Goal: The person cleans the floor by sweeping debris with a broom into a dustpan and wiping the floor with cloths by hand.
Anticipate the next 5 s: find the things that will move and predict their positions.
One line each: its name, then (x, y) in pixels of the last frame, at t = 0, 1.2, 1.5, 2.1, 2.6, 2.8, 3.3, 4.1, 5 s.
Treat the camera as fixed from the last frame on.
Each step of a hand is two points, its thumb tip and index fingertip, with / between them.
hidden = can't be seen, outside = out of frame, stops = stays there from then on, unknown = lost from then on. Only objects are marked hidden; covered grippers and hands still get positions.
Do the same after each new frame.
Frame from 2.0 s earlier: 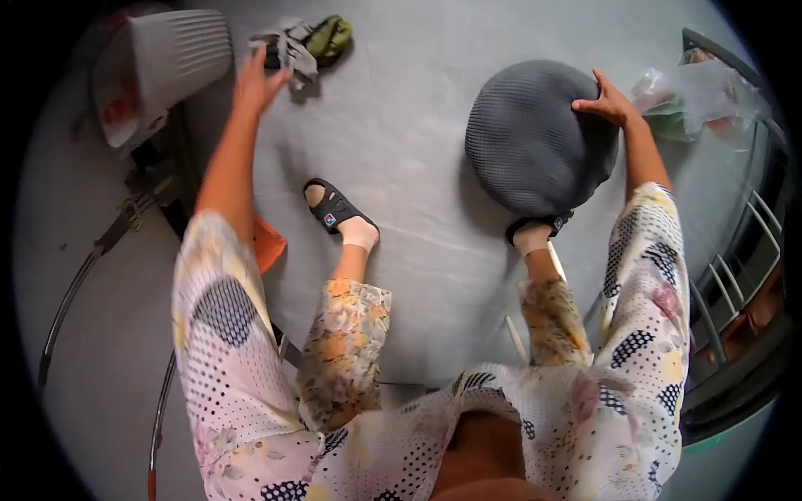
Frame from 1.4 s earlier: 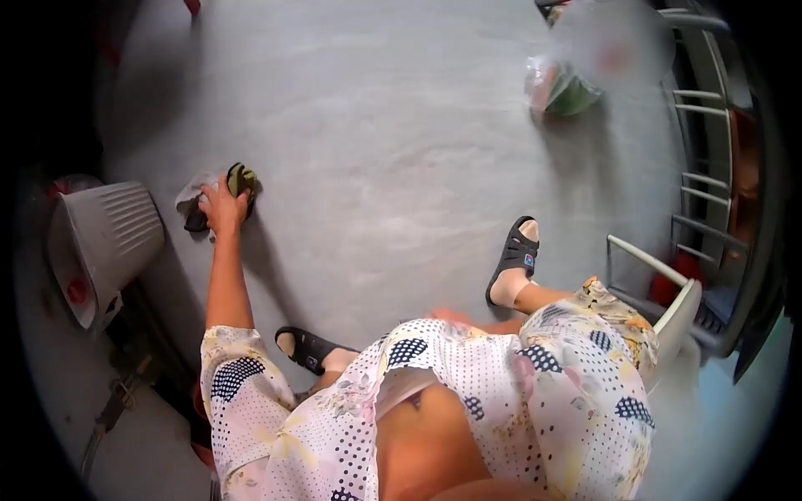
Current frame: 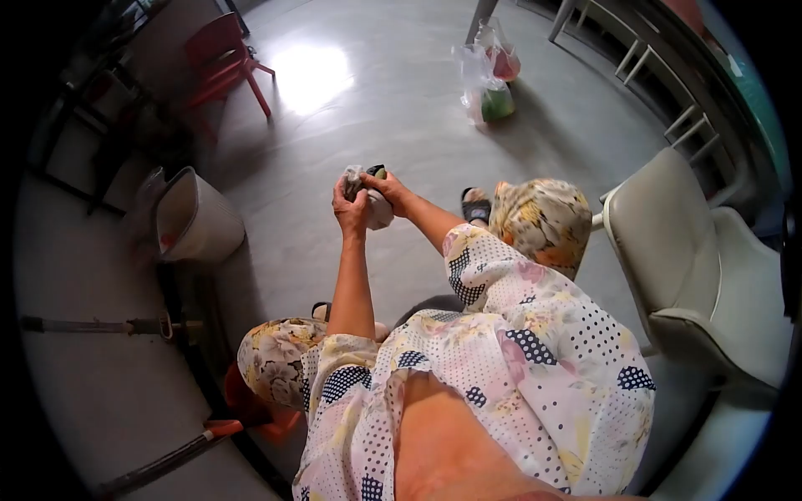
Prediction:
light gray cloth: (363, 194) (320, 267) (306, 249) (313, 230) (319, 239) (320, 237) (325, 238) (335, 239) (401, 294)
green and black cloth: (377, 177) (519, 174) (536, 183) (386, 130) (421, 141) (448, 129) (449, 128) (462, 126) (415, 295)
left hand: (360, 190)/(347, 174) (310, 265)/(308, 258) (324, 259)/(315, 245) (332, 246)/(325, 225) (331, 255)/(329, 236) (332, 255)/(328, 232) (336, 256)/(333, 236) (349, 253)/(345, 236) (393, 297)/(391, 292)
right hand: (362, 176)/(362, 178) (521, 163)/(534, 160) (531, 176)/(551, 170) (389, 154)/(377, 138) (432, 144)/(420, 127) (458, 135)/(449, 122) (458, 133)/(449, 123) (456, 145)/(458, 128) (420, 274)/(413, 267)

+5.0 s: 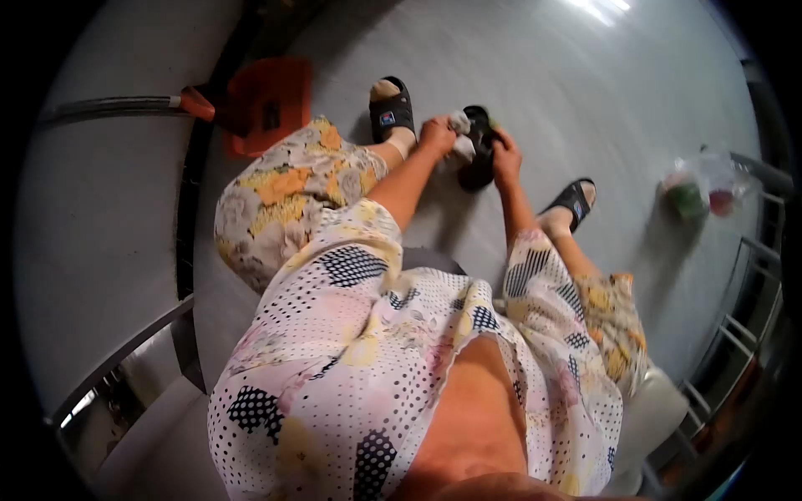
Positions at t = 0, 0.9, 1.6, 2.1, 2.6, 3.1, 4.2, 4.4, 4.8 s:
light gray cloth: (460, 135) (324, 102) (367, 177) (363, 175) (358, 165) (409, 107) (464, 99) (485, 123) (485, 123)
green and black cloth: (477, 148) (532, 152) (496, 105) (553, 95) (452, 24) (437, 69) (437, 88) (499, 106) (499, 106)
orange broom with metal handle: (186, 103) (186, 103) (186, 103) (186, 103) (186, 103) (186, 103) (186, 103) (186, 103) outside
orange long-handled dustpan: (267, 105) (267, 105) (267, 105) (267, 105) (267, 105) (267, 105) (267, 105) (267, 105) (365, 16)
left hand: (454, 129)/(455, 125) (321, 98)/(328, 78) (366, 175)/(365, 163) (360, 172)/(359, 161) (356, 158)/(354, 148) (407, 104)/(406, 92) (311, 2)/outside outside unknown
right hand: (494, 140)/(494, 128) (550, 140)/(554, 135) (489, 134)/(490, 112) (564, 96)/(571, 84) (458, 36)/(449, 25) (455, 72)/(443, 58) (466, 89)/(461, 74) (475, 74)/(477, 66) unknown

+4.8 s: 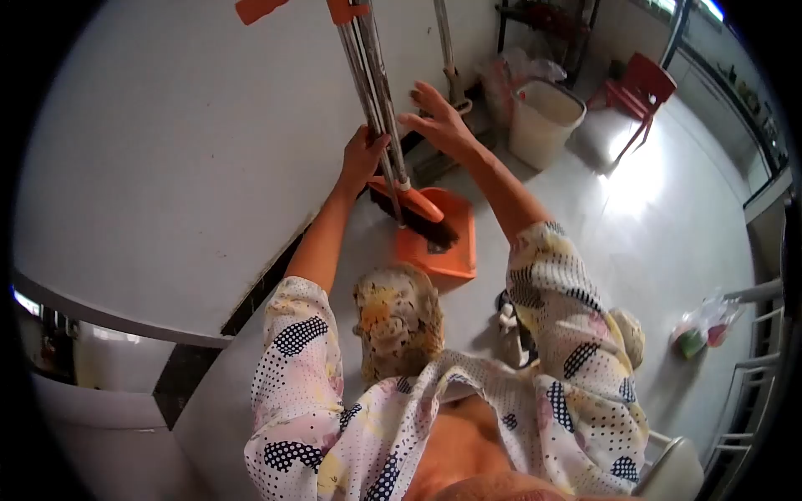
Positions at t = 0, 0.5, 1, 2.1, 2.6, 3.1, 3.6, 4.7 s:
orange broom with metal handle: (406, 192) (472, 217) (570, 247) (598, 239) (660, 266) (633, 239) (565, 246) (530, 231)
orange long-handled dustpan: (437, 238) (430, 271) (422, 263) (426, 266) (432, 269) (440, 265) (444, 264) (403, 262)
left hand: (386, 136)/(382, 134) (437, 158)/(430, 155) (365, 153)/(361, 157) (368, 178)/(362, 194) (354, 185)/(350, 199) (365, 181)/(360, 194) (376, 185)/(374, 196) (336, 168)/(337, 185)
right hand: (403, 115)/(417, 86) (485, 129)/(487, 115) (608, 172)/(609, 182) (608, 198)/(612, 208) (683, 244)/(683, 255) (629, 218)/(634, 225) (562, 233)/(563, 233) (553, 211)/(550, 212)

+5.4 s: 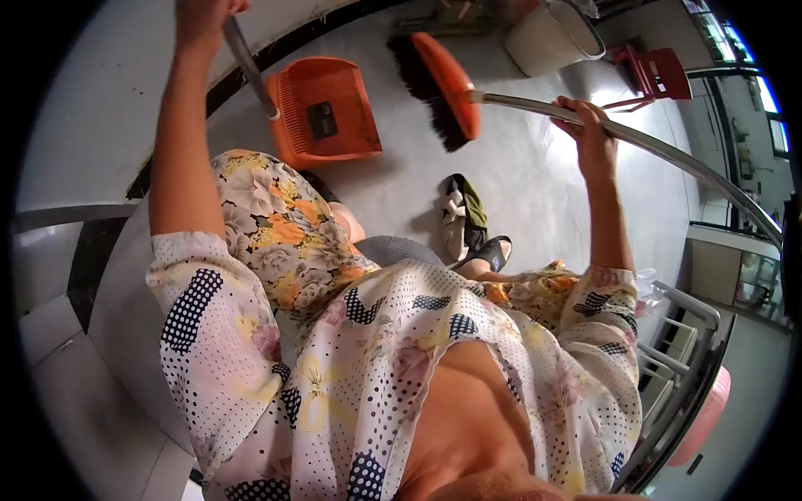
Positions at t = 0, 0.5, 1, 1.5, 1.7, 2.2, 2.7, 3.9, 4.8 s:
orange broom with metal handle: (471, 96) (397, 124) (494, 72) (550, 160) (561, 165) (575, 167) (574, 167) (549, 155) (545, 171)
orange long-handled dustpan: (322, 113) (303, 116) (341, 103) (386, 93) (413, 96) (667, 21) (654, 34) (474, 35) (472, 70)
right hand: (584, 104)/(569, 99) (504, 125)/(490, 124) (616, 110)/(603, 102) (616, 155)/(604, 159) (612, 153)/(600, 158) (622, 147)/(610, 160) (613, 143)/(600, 158) (600, 165)/(595, 159) (603, 200)/(595, 196)

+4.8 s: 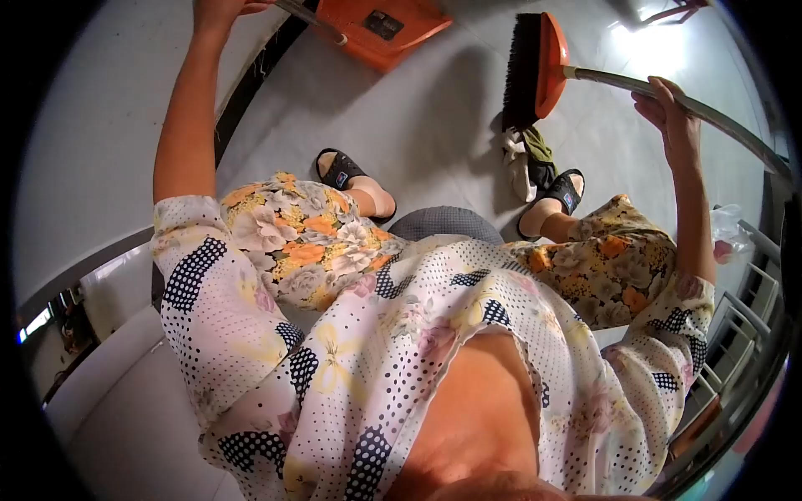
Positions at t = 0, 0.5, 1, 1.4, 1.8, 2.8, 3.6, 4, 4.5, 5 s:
orange broom with metal handle: (564, 71) (544, 71) (485, 68) (410, 96) outside (381, 68) (498, 26) outside (623, 24) (439, 11)
orange long-handled dustpan: (382, 28) (341, 103) (312, 172) (296, 177) (237, 119) (287, 72) (286, 84) (295, 94) (324, 90) (299, 90)
left hand: outside outside (229, 40)/(229, 74) (204, 46)/(206, 70) (107, 85)/(127, 105) unknown
right hand: (657, 84)/(648, 78) (629, 64)/(623, 58) (551, 40)/(545, 38) (510, 36)/(502, 32) outside (499, 47)/(484, 46) outside unknown

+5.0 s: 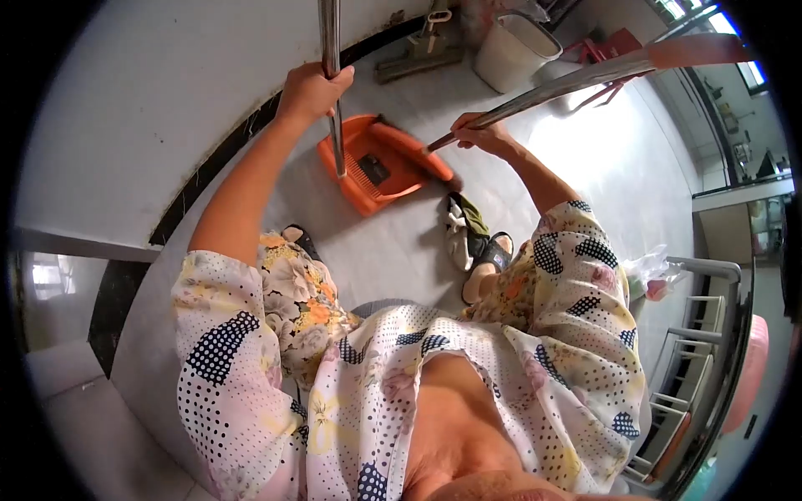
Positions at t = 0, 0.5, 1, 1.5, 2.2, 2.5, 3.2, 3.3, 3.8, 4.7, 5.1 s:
orange broom with metal handle: (429, 149) (503, 132) (569, 168) (560, 152) (556, 128) (514, 93) (420, 39) (400, 43) (338, 80) (352, 76) (338, 81)
orange long-handled dustpan: (371, 167) (402, 164) (525, 60) (589, 17) (575, 12) (429, 55) (348, 108) (340, 114) (348, 128) (367, 135) (371, 136)
left hand: (355, 70)/(332, 90) (357, 81)/(341, 96) outside (554, 38)/(555, 33) unknown
right hand: (459, 130)/(458, 129) (565, 119)/(561, 120) (606, 175)/(601, 178) (592, 171)/(590, 172) (583, 113)/(576, 126) (558, 61)/(555, 79) outside outside unknown

